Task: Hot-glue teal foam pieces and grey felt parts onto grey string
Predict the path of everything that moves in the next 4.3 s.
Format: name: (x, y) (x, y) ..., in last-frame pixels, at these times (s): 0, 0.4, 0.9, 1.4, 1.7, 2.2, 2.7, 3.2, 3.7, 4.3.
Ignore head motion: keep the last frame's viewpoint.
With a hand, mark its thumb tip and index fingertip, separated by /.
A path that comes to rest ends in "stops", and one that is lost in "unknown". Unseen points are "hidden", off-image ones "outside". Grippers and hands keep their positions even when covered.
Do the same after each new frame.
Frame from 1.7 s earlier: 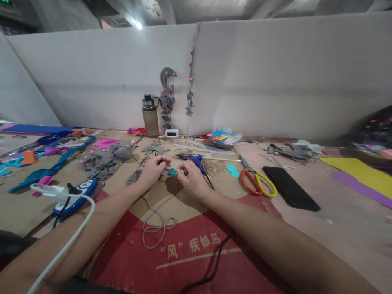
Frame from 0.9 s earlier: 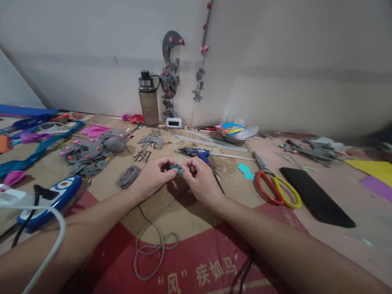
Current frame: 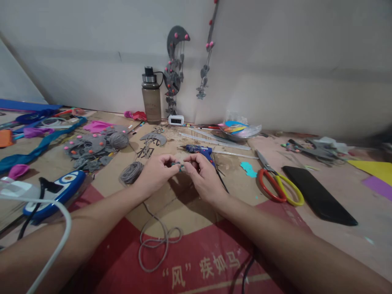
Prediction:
small teal foam star: (179, 166) (181, 167) (183, 167) (183, 168) (182, 167) (183, 167) (161, 144) (156, 140) (160, 146) (160, 146)
blue hot glue gun: (203, 152) (203, 152) (203, 152) (203, 152) (203, 152) (203, 152) (203, 152) (201, 152) (204, 137) (200, 141)
left hand: (180, 165)/(180, 167) (181, 167)/(181, 168) (185, 165)/(184, 165) (182, 165)/(183, 166) (180, 165)/(181, 165) (180, 166)/(182, 167) (161, 142)/(159, 143) (155, 137)/(151, 139) (163, 142)/(158, 143) (161, 142)/(158, 144)
right hand: (186, 163)/(184, 163) (189, 160)/(188, 165) (187, 162)/(186, 164) (187, 163)/(186, 165) (187, 163)/(185, 164) (187, 161)/(187, 167) (166, 195)/(164, 194) (200, 157)/(210, 156) (204, 152)/(204, 148) (195, 155)/(193, 148)

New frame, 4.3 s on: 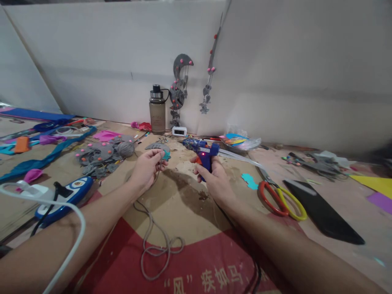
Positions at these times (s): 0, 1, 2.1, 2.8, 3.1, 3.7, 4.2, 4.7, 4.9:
small teal foam star: (166, 155) (169, 157) (169, 157) (168, 157) (168, 157) (167, 155) (173, 157) (173, 163) (176, 162)
blue hot glue gun: (203, 152) (191, 161) (192, 161) (192, 161) (192, 162) (201, 154) (204, 163) (211, 167) (211, 167)
left hand: (167, 152)/(163, 153) (169, 154)/(166, 156) (169, 154)/(165, 156) (168, 154)/(164, 155) (169, 154)/(165, 155) (168, 153)/(164, 153) (173, 156)/(170, 155) (174, 163)/(176, 160) (174, 162)/(176, 160)
right hand: (198, 165)/(196, 158) (190, 173)/(189, 169) (190, 174)/(188, 168) (190, 173)/(188, 169) (190, 173)/(188, 169) (200, 163)/(198, 160) (204, 164)/(212, 168) (173, 165)/(181, 163) (179, 162)/(181, 162)

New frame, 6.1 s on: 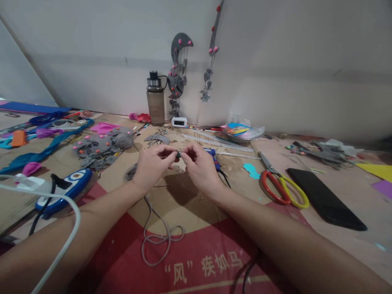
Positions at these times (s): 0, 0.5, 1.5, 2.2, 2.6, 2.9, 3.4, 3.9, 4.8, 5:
small teal foam star: (178, 155) (178, 155) (180, 157) (179, 158) (178, 158) (177, 158) (180, 158) (179, 161) (173, 149) (172, 148)
left hand: (179, 153)/(179, 152) (179, 152)/(179, 153) (181, 152)/(180, 154) (181, 154)/(178, 156) (180, 155)/(178, 156) (180, 153)/(177, 155) (179, 150)/(180, 156) (180, 155)/(180, 156) (171, 145)/(170, 147) (170, 144)/(169, 144)
right hand: (182, 153)/(182, 156) (182, 154)/(183, 160) (183, 153)/(185, 161) (181, 155)/(183, 162) (180, 156)/(183, 164) (180, 154)/(186, 158) (183, 154)/(184, 157) (181, 156)/(181, 158) (172, 168)/(168, 167) (170, 175)/(163, 175)

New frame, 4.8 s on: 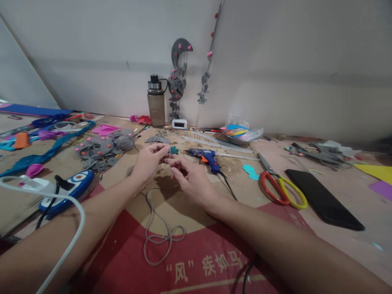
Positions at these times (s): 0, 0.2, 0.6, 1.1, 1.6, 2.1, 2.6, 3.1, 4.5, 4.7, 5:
small teal foam star: (173, 150) (173, 149) (167, 144) (166, 142) (161, 141) (163, 144) stops
blue hot glue gun: (206, 157) (206, 157) (205, 155) (203, 153) (193, 138) (187, 144) stops
left hand: (172, 147)/(171, 148) (170, 146)/(170, 146) (164, 142)/(163, 143) (163, 141)/(162, 141) (159, 140)/(158, 142) (162, 141)/(161, 143) stops
right hand: (173, 170)/(169, 169) (170, 176)/(164, 176) (187, 154)/(187, 156) (206, 160)/(209, 163) (189, 152)/(189, 140) (185, 155)/(185, 147) (185, 156)/(185, 149) (185, 157)/(185, 150) (185, 157)/(183, 147) (185, 157)/(184, 149) (185, 157)/(184, 150)

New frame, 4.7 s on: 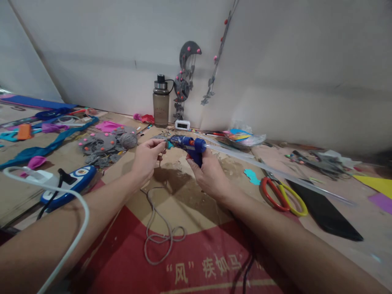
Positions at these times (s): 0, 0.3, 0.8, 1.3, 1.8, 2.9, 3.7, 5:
small teal foam star: (169, 145) (169, 144) (169, 145) (169, 145) (169, 145) (178, 149) (185, 155) (186, 156)
blue hot glue gun: (192, 146) (192, 146) (192, 147) (192, 146) (192, 146) (213, 159) stops
left hand: (168, 142)/(167, 144) (167, 141)/(165, 143) (168, 142)/(166, 144) (169, 142)/(167, 144) (168, 142)/(166, 144) (173, 150)/(175, 148) (185, 153)/(182, 153) (186, 154)/(184, 155)
right hand: (190, 157)/(188, 149) (190, 158)/(188, 151) (189, 158)/(188, 147) (189, 158)/(188, 150) (189, 159)/(188, 149) (186, 157)/(190, 156) (189, 153)/(189, 155) (187, 153)/(190, 160)

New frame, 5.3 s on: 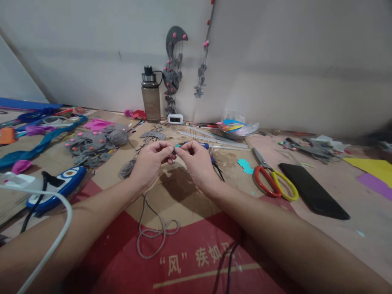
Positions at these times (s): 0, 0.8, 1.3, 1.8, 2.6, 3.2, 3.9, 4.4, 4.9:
small teal foam star: (175, 150) (179, 155) (176, 158) (176, 156) (175, 157) (175, 157) (177, 156) (177, 154) (165, 148)
left hand: (175, 148)/(174, 150) (175, 152)/(176, 156) (175, 155)/(173, 157) (173, 156)/(173, 157) (173, 156)/(172, 156) (172, 156)/(172, 157) (175, 153)/(175, 155) (177, 152)/(177, 152) (165, 143)/(164, 145)
right hand: (176, 147)/(182, 149) (178, 153)/(179, 155) (175, 155)/(176, 157) (174, 155)/(175, 157) (173, 156)/(174, 157) (173, 156)/(175, 158) (176, 154)/(177, 156) (177, 153)/(178, 155) (175, 156)/(172, 160)

